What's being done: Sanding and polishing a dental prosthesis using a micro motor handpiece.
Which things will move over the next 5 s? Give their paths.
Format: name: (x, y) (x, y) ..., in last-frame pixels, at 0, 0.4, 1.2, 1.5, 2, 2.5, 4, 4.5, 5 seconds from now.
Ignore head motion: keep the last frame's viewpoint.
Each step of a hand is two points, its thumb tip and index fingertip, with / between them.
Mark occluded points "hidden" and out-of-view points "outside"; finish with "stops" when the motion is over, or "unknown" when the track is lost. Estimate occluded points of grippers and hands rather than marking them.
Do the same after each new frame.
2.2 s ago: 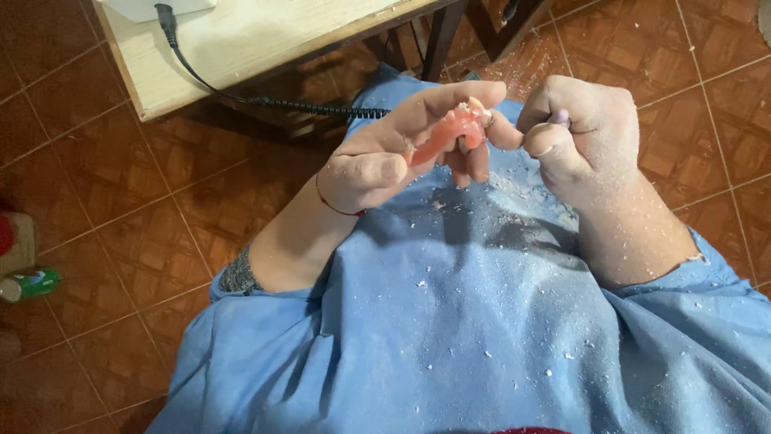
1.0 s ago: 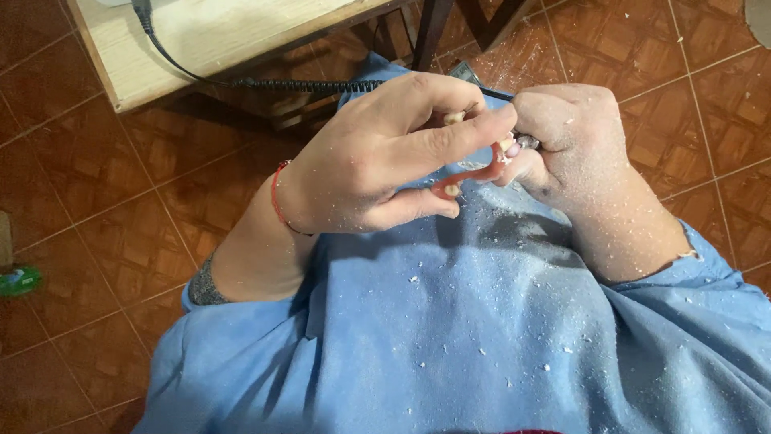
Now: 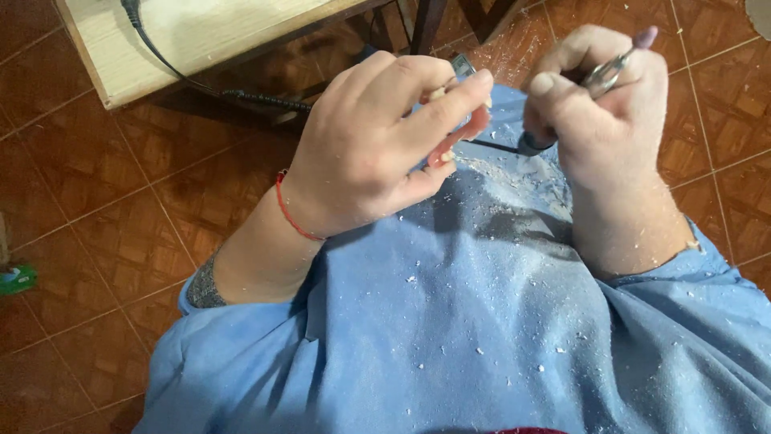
pink partial denture: (469, 127) (437, 118) (450, 133) (492, 166) (497, 176) (497, 178) (496, 176) (491, 182) (487, 175)
micro motor handpiece: (599, 81) (570, 67) (538, 127) (528, 142) (534, 156) (534, 156) (535, 163) (536, 155) (533, 140)
left hand: (434, 137)/(475, 85) (395, 163)/(467, 76) (395, 173)/(470, 82) (454, 199)/(497, 119) (455, 195)/(506, 151) (451, 200)/(505, 151) (462, 207)/(485, 156) (459, 204)/(516, 156) (464, 197)/(521, 137)
right hand: (543, 83)/(539, 93) (528, 60)/(530, 55) (511, 145)/(520, 148) (483, 149)/(474, 128) (490, 177)/(484, 149) (485, 178)/(497, 146) (495, 179)/(501, 142) (490, 158)/(519, 137) (481, 176)/(534, 128)

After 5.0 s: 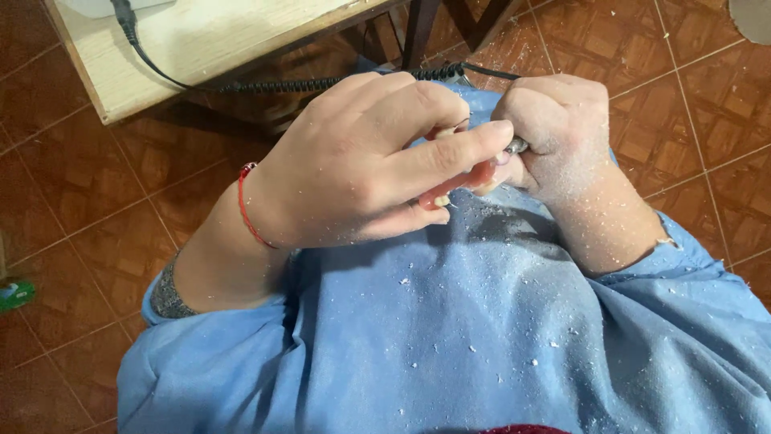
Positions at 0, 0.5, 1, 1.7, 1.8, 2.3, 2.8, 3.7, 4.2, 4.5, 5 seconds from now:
pink partial denture: (467, 180) (472, 179) (481, 160) (447, 135) (443, 128) (457, 133) (489, 172) (487, 176) (481, 155) (441, 125) (476, 150)
micro motor handpiece: (516, 145) (514, 145) (513, 144) (522, 120) (525, 122) (525, 137) (527, 159) (520, 165) (527, 137) (542, 126) (506, 149)
left hand: (447, 201)/(496, 143) (436, 197)/(491, 153) (454, 202)/(481, 121) (430, 192)/(461, 93) (382, 153)/(471, 97) (409, 181)/(473, 86) (473, 235)/(487, 128) (468, 229)/(494, 139) (458, 225)/(470, 106) (374, 150)/(465, 92) (476, 235)/(463, 95)
right hand: (467, 180)/(516, 133) (468, 187)/(505, 143) (465, 186)/(479, 142) (490, 145)/(508, 138) (490, 126)/(514, 136) (493, 154)/(510, 150) (494, 143)/(497, 142) (473, 183)/(488, 159) (509, 129)/(513, 134) (532, 121)/(519, 138) (482, 156)/(474, 141)

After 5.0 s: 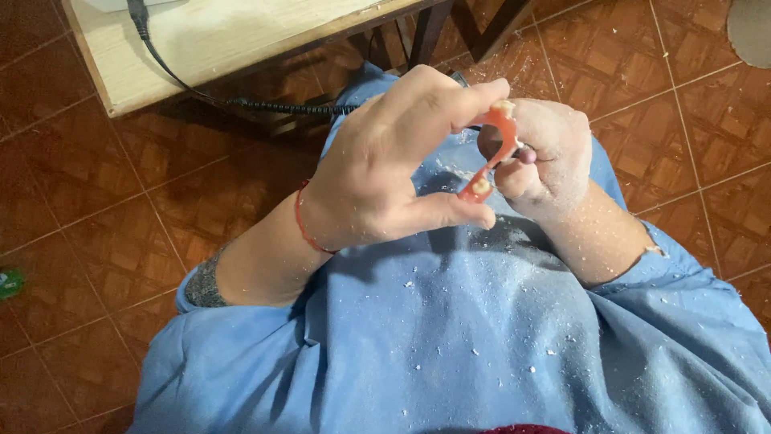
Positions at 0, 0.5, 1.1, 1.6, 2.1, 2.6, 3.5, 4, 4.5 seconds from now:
pink partial denture: (501, 149) (511, 172) (511, 172) (471, 133) (502, 142) (508, 169) stops
micro motor handpiece: (522, 153) (533, 174) (531, 176) (539, 141) (519, 157) (524, 179) stops
left hand: (494, 234)/(493, 94) (489, 237)/(528, 108) (482, 232)/(518, 117) (459, 193)/(484, 96) (492, 224)/(494, 97) (488, 233)/(517, 109) (487, 230)/(527, 118) (481, 235)/(527, 128) (481, 234)/(513, 130)
right hand: (499, 158)/(488, 144) (495, 196)/(485, 150) (495, 199)/(479, 148) (523, 155)/(521, 148) (495, 146)/(500, 156) (491, 183)/(488, 156) (479, 204)/(480, 161) (477, 203)/(485, 166) (480, 203)/(479, 157)

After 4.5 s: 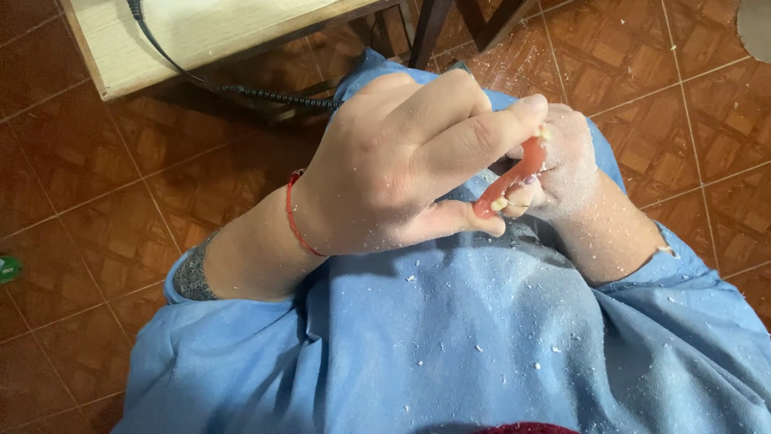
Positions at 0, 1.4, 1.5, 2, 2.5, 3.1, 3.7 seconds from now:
pink partial denture: (520, 170) (517, 144) (517, 146) (526, 144) (522, 139) (515, 128) (514, 142)
micro motor handpiece: (529, 180) (513, 165) (514, 168) (519, 164) (515, 155) (514, 146) (518, 154)
left hand: (489, 231)/(530, 123) (486, 206)/(522, 98) (483, 212)/(522, 98) (486, 209)/(528, 93) (494, 190)/(526, 83) (482, 196)/(515, 72) (477, 209)/(524, 94)
right hand: (486, 199)/(485, 150) (488, 182)/(514, 150) (487, 184)/(516, 151) (488, 171)/(510, 146) (492, 168)/(506, 148) (493, 148)/(510, 140) (484, 172)/(503, 143)

